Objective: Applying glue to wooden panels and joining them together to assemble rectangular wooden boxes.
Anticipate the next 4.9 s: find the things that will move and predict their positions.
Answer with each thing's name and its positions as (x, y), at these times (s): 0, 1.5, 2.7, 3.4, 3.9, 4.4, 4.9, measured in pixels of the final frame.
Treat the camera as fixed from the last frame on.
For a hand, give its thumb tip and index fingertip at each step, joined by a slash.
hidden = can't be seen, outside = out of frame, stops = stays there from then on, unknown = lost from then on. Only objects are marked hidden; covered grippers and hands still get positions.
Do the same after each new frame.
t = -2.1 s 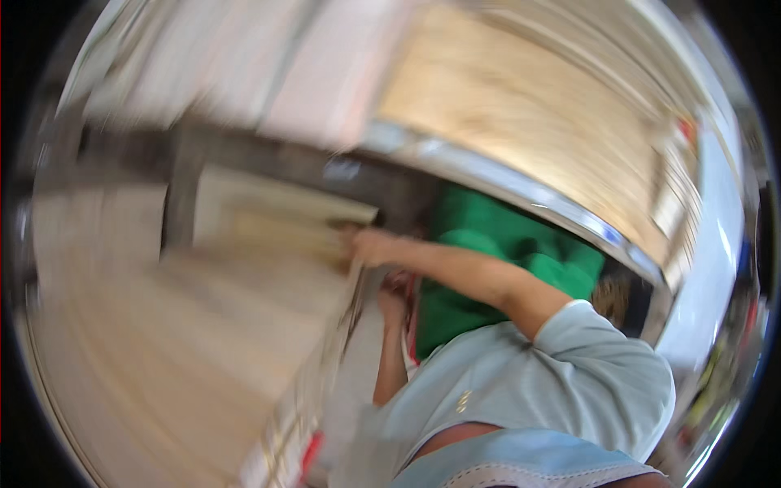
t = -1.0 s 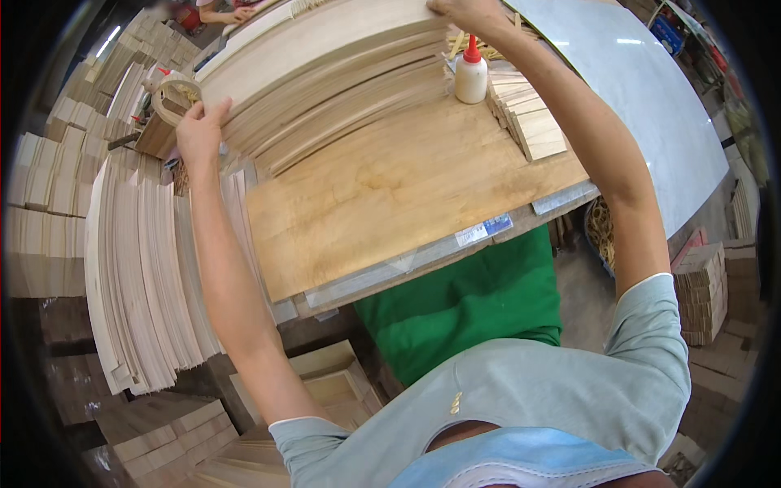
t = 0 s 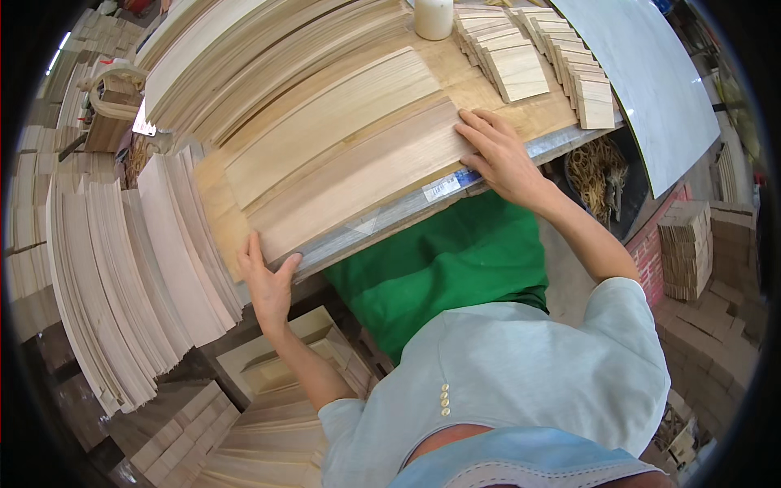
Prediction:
white glue bottle with red nozzle: (433, 16) (437, 7) (357, 86) (247, 108) (252, 101) (333, 41) outside
long pinkish-brown wooden panel: (360, 181) (367, 164) (382, 163) stops
left hand: (290, 254)/(254, 234) (316, 222)/(299, 197) (365, 180)/(321, 133) (337, 223)/(298, 165) (338, 224)/(299, 165) (332, 226)/(296, 168) (328, 228)/(292, 169)
right hand: (469, 159)/(463, 122) (426, 19)/outside (384, 81)/(369, 61) (240, 126)/(245, 87) (245, 115)/(250, 82) (332, 50)/(334, 26) (440, 10)/outside

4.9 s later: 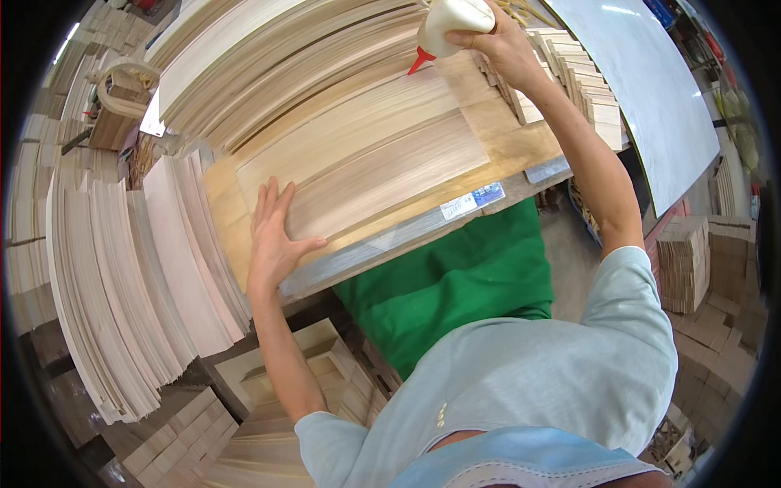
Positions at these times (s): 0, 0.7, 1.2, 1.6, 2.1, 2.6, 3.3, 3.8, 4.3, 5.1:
white glue bottle with red nozzle: (453, 24) (451, 45) (266, 155) (266, 161) (398, 93) (510, 64) (525, 47) (507, 43) (507, 51) (532, 77)
left hand: (323, 246)/(289, 185) (290, 237)/(251, 185) (295, 233)/(244, 186) (295, 232)/(245, 186) (289, 236)/(247, 188) (284, 241)/(245, 188) (368, 218)/(350, 140) unknown
right hand: (450, 36)/(451, 2) (466, 44)/(450, 29) (260, 170)/(265, 133) (261, 179)/(266, 137) (397, 108)/(395, 68) (512, 75)/(510, 41) (531, 46)/(531, 34) (508, 39)/(525, 32) (506, 47)/(525, 42) (533, 74)/(550, 69)

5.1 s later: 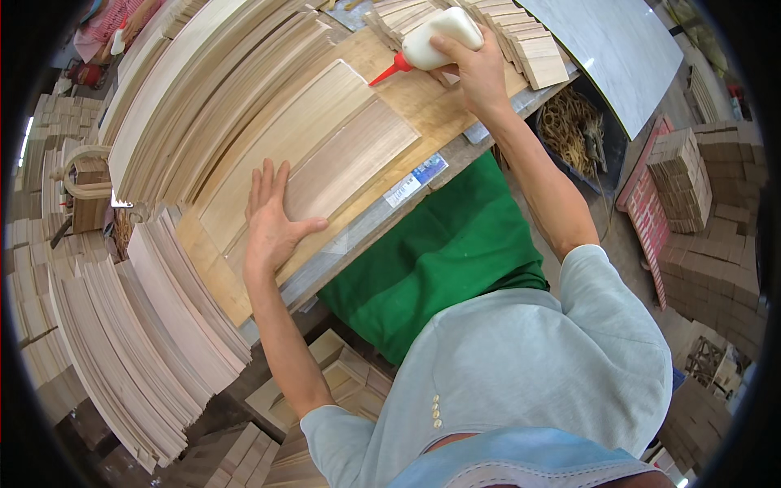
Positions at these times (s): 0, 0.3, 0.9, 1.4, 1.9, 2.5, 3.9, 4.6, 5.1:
white glue bottle with red nozzle: (437, 40) (452, 52) (484, 79) (512, 93) (420, 77) (234, 148) (190, 255) (173, 229) (171, 213)
right hand: (434, 37)/(456, 25) (450, 50)/(468, 35) (487, 77)/(498, 60) (520, 90)/(516, 75) (439, 65)/(416, 60) (228, 137)/(230, 135) (184, 266)/(168, 244) (167, 237)/(146, 210) (166, 220)/(145, 193)

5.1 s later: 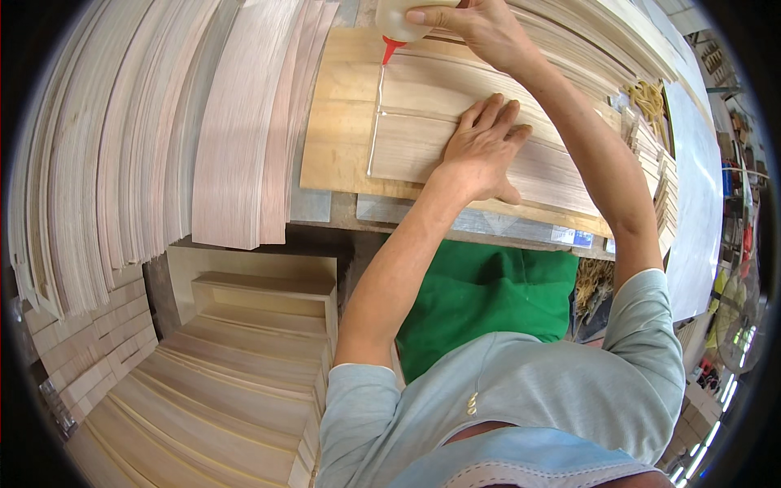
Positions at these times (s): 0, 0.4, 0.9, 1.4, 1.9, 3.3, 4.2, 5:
white glue bottle with red nozzle: (409, 16) (433, 1) (607, 91) (669, 171) (640, 128) (633, 128) stops
left hand: (510, 195)/(525, 126) (506, 195)/(524, 127) (504, 195)/(524, 124) (497, 195)/(516, 122) (497, 193)/(518, 120) (259, 120)/(207, 100) (257, 119)/(207, 102) (250, 118)/(207, 102)
right hand: (409, 14)/outside (427, 8)/outside (635, 93)/(609, 72) (665, 168)/(667, 137) (635, 126)/(635, 110) (602, 216)/(602, 204) stops

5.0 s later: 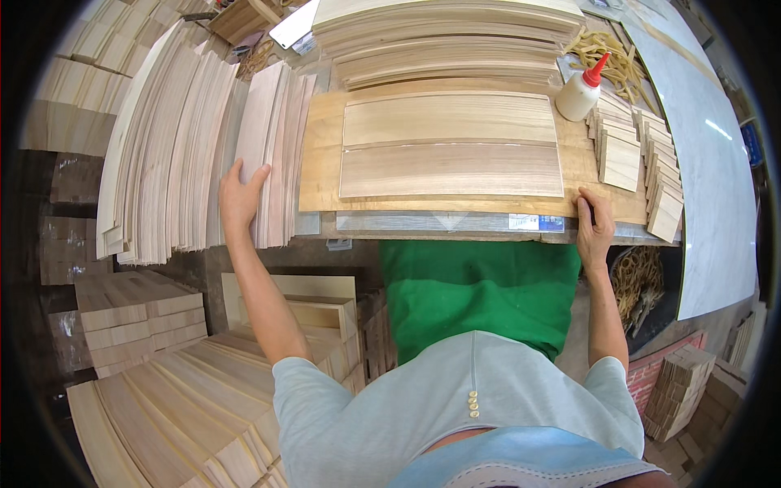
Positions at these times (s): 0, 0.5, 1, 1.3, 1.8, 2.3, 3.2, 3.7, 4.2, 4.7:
long thin wooden slat with knots: (256, 144) (256, 147) (253, 146) (253, 140) (251, 136) (297, 120) (453, 127) (455, 129) (447, 129) (463, 127)
left hand: (265, 168)/(238, 159) (265, 167)/(238, 161) (260, 167)/(236, 161) (256, 165)/(235, 162) (246, 161)/(235, 154) (239, 195)/(240, 177) (329, 137)/(328, 121) (336, 136)/(335, 121) (351, 137)/(354, 119) (425, 125)/(426, 113)
right hand: (581, 200)/(582, 191) (581, 200)/(581, 191) (581, 200)/(581, 190) (581, 200)/(582, 191) (582, 199)/(582, 190) (595, 184)/(598, 165) (563, 125)/(561, 114) (569, 130)/(569, 117) (560, 130)/(558, 118) (610, 170)/(646, 162)

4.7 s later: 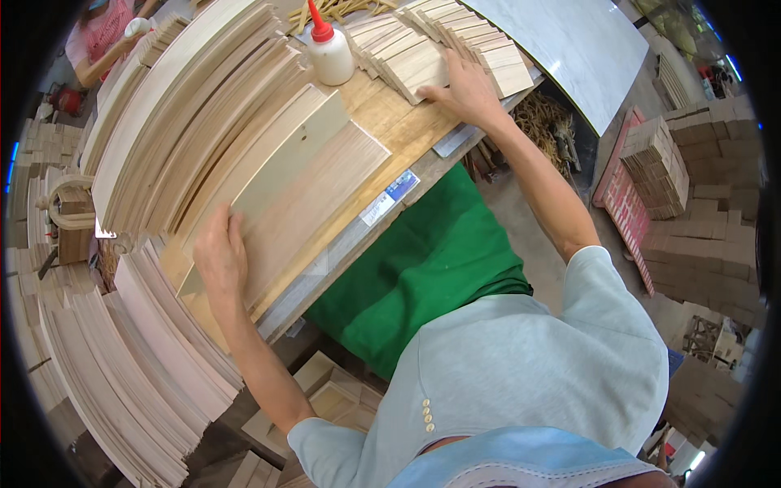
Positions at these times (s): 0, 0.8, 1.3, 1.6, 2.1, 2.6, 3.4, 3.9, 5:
small square wooden end piece: (423, 71) (375, 116) (366, 120) (360, 121) (367, 122) stops
small square wooden end piece: hidden (405, 65) (405, 65) (405, 65) (409, 65) (427, 62) (192, 363) (202, 317) (202, 316)
left hand: (234, 218)/(227, 207) (235, 216)/(229, 204) (235, 218)/(228, 206) (235, 219)/(228, 207) (236, 223)/(220, 199) (273, 241)/(243, 222) (208, 364)/(195, 365) (207, 328)/(196, 322) (177, 318)/(158, 309)
right hand: (418, 86)/(445, 46) (382, 120)/(381, 92) (371, 131)/(368, 105) (364, 134)/(360, 108) (408, 68)/(428, 35) (449, 60)/(450, 47) (396, 107)/(384, 74) (386, 122)/(375, 91) (411, 92)/(395, 77)

